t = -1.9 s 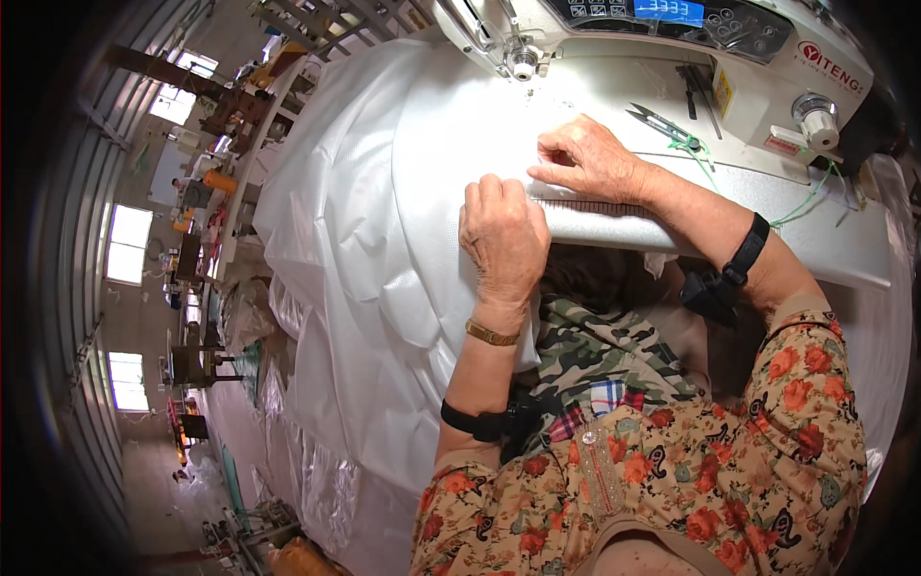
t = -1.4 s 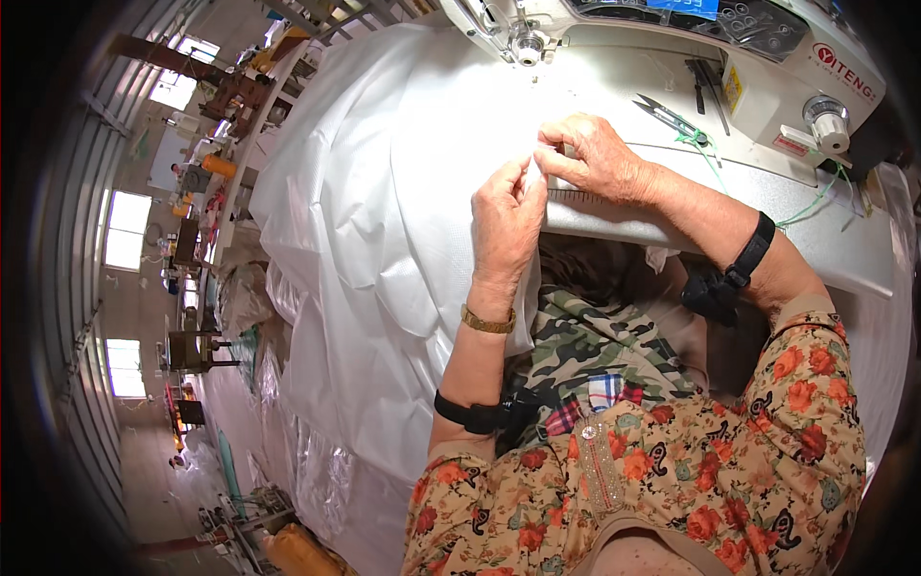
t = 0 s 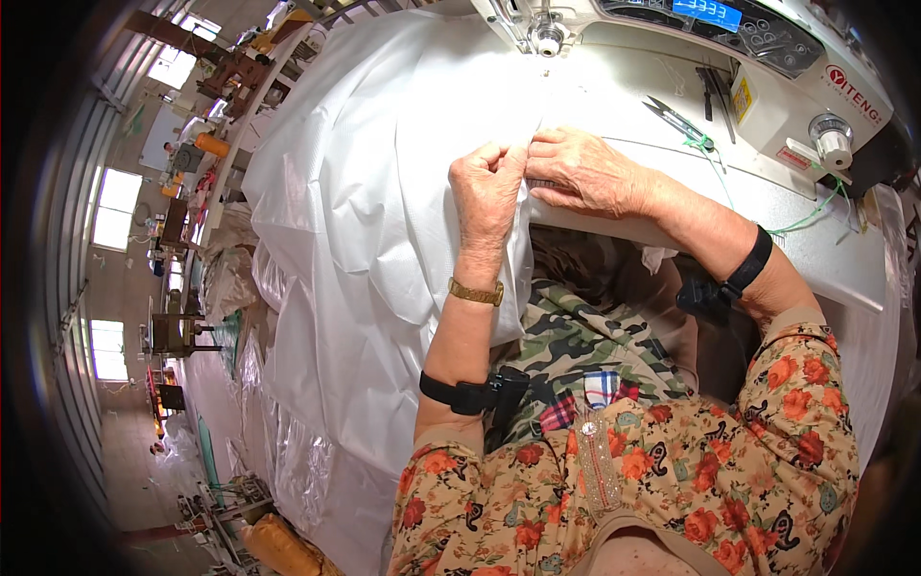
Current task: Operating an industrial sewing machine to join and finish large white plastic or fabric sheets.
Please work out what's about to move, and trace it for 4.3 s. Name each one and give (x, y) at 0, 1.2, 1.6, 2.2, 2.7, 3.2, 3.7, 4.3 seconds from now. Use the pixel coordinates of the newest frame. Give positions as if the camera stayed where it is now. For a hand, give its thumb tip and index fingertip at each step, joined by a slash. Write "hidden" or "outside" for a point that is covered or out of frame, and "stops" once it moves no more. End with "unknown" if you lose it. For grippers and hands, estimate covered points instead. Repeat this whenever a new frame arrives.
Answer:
white woven sack with sewn edge: (381, 216) (383, 239) (383, 236) (383, 243) (385, 248) (387, 253) stops
left hand: (519, 146)/(511, 173) (539, 165)/(530, 180) (540, 167)/(532, 174) (531, 192)/(535, 177) (536, 193)/(537, 184) (536, 193)/(541, 180) (544, 194)/(547, 183) (538, 199)/(538, 180)
right hand: (534, 190)/(530, 174) (546, 139)/(541, 127) (550, 156)/(536, 142) (547, 156)/(547, 148) (546, 159)/(547, 153) (550, 162)/(555, 154) (552, 166)/(552, 156) (546, 165)/(545, 154)

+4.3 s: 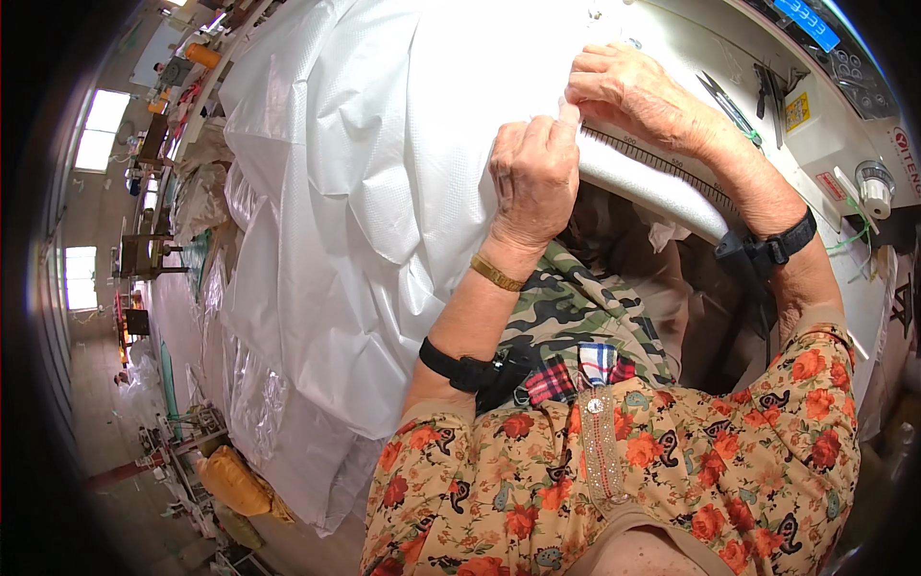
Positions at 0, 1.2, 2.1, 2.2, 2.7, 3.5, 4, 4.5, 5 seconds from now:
white woven sack with sewn edge: (381, 180) (377, 103) (379, 101) (378, 103) (376, 101) (379, 104) (370, 114) (350, 124) (354, 113)
thread snips with green string: (728, 105) (728, 105) (728, 105) (728, 105) (728, 105) (728, 105) (728, 105) (728, 105) (733, 132)
left hand: (566, 143)/(572, 122) (573, 118)/(573, 117) (566, 89)/(567, 87) (565, 87)/(571, 79) (567, 58)/(565, 61) (565, 77)/(567, 74) (563, 59)/(564, 56) (537, 26)/(528, 26) (517, 52)/(513, 52)
right hand: (584, 109)/(585, 96) (596, 88)/(606, 74) (600, 70)/(592, 53) (599, 71)/(592, 54) (595, 56)/(596, 40) (620, 6)/(617, 12) (618, 13)/(624, 15) (653, 76)/(669, 66) (718, 131)/(742, 120)

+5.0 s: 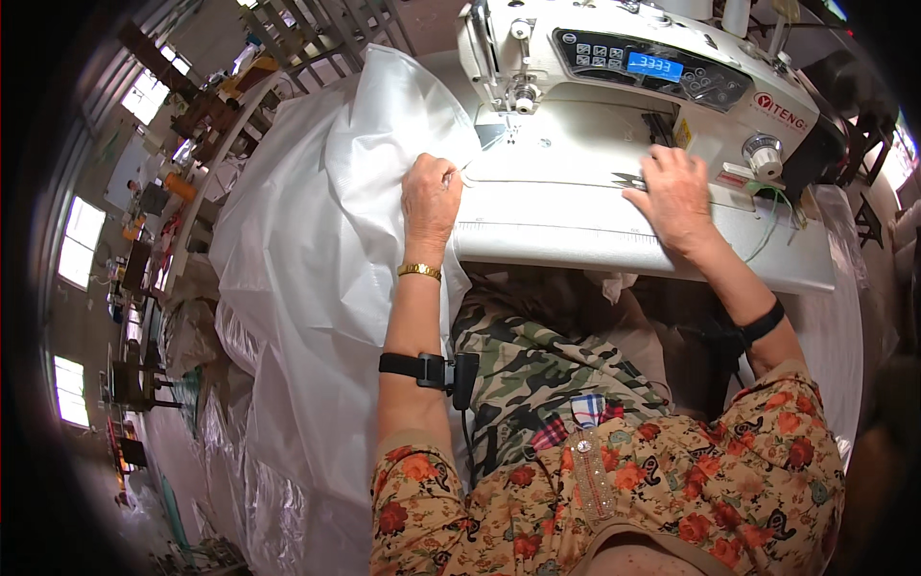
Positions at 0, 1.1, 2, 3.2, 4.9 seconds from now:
white woven sack with sewn edge: (331, 252) (333, 262) (344, 288) (474, 252) (651, 311)
thread snips with green string: (639, 183) (532, 145) (619, 151) stops
left hand: (453, 175)/(449, 176) (471, 172)/(468, 171) (497, 223)/(480, 190) unknown
right hand: (630, 186)/(647, 167) (534, 156)/(536, 139) (536, 183)/(528, 145) (472, 408)/(434, 328) (833, 442)/(841, 429)

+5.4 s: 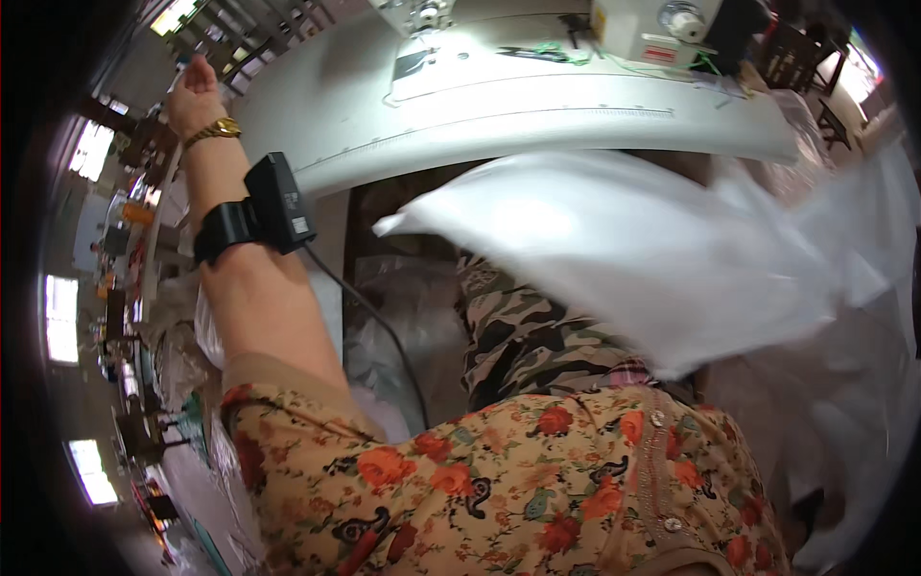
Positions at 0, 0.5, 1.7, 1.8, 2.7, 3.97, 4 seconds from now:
white woven sack with sewn edge: (676, 259) (823, 286) hidden hidden hidden (769, 222) (769, 222)
white woven sack: (319, 274) (319, 274) (321, 291) (321, 291) (329, 301) (294, 370) (289, 368)
left hand: (181, 76)/(187, 66) (235, 211)/(238, 203) (341, 336)/(328, 334) (337, 338)/(327, 336) (294, 347)/(295, 345) (194, 537)/(192, 525) (177, 534)/(175, 522)
right hand: (846, 404)/(849, 402) (873, 383)/(878, 384) (453, 144)/(439, 115) (453, 142)/(440, 115) (459, 122)/(444, 113) (394, 354)/(352, 273) (385, 333)/(350, 261)

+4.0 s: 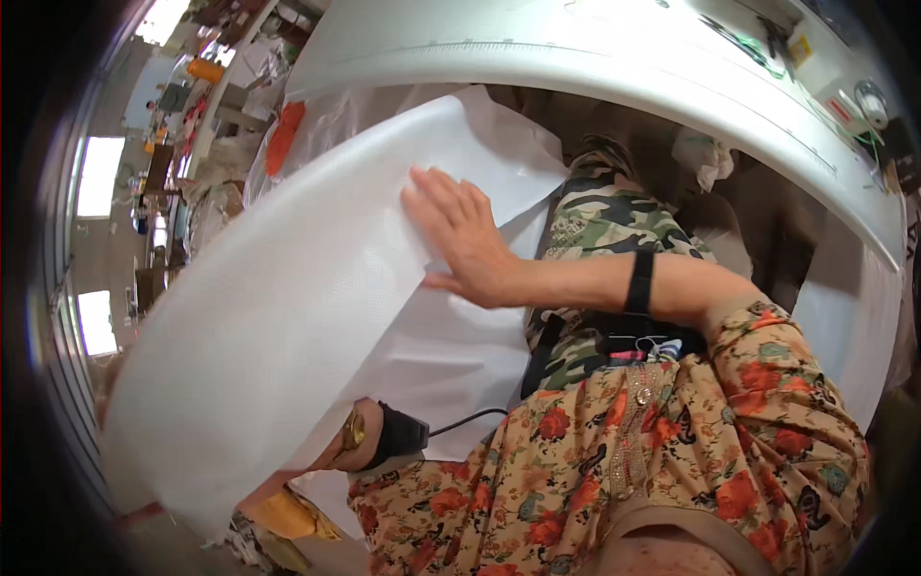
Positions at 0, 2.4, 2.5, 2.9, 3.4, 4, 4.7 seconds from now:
white woven sack: (317, 295) (486, 36) (454, 87) (567, 125) (576, 196) (492, 174) (417, 123)
right hand: (433, 264)/(418, 180) (683, 182)/(688, 161) (711, 280)/(722, 269) (722, 225)/(737, 239) (740, 209)/(750, 217) (454, 8)/(458, 12) (420, 32)/(433, 28)

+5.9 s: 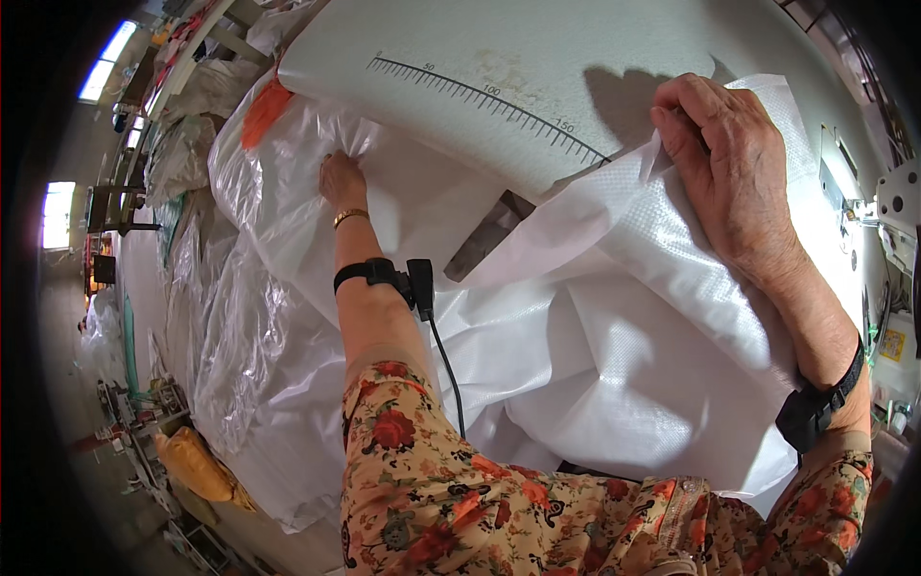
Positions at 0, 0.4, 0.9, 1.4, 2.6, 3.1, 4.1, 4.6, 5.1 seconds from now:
white woven sack: (633, 331) (634, 325) (635, 338) (627, 353) (747, 262) (780, 393) (701, 383) (711, 392) (716, 380)
clear plastic liner: (295, 238) (294, 234) (285, 233) (281, 242) hidden (612, 331) (659, 474) (692, 459) (699, 434)
left hand: (350, 160)/(346, 163) (327, 161)/(324, 166) (268, 186)/(272, 181) (339, 195)/(323, 190) unknown
right hand: (654, 108)/(675, 116) (658, 109)/(680, 116) (668, 114)/(679, 111) (652, 102)/(670, 108) (508, 404)/(489, 374) (883, 378)/(880, 367) (780, 335)/(799, 301) (784, 342)/(806, 316) (790, 330)/(803, 330)

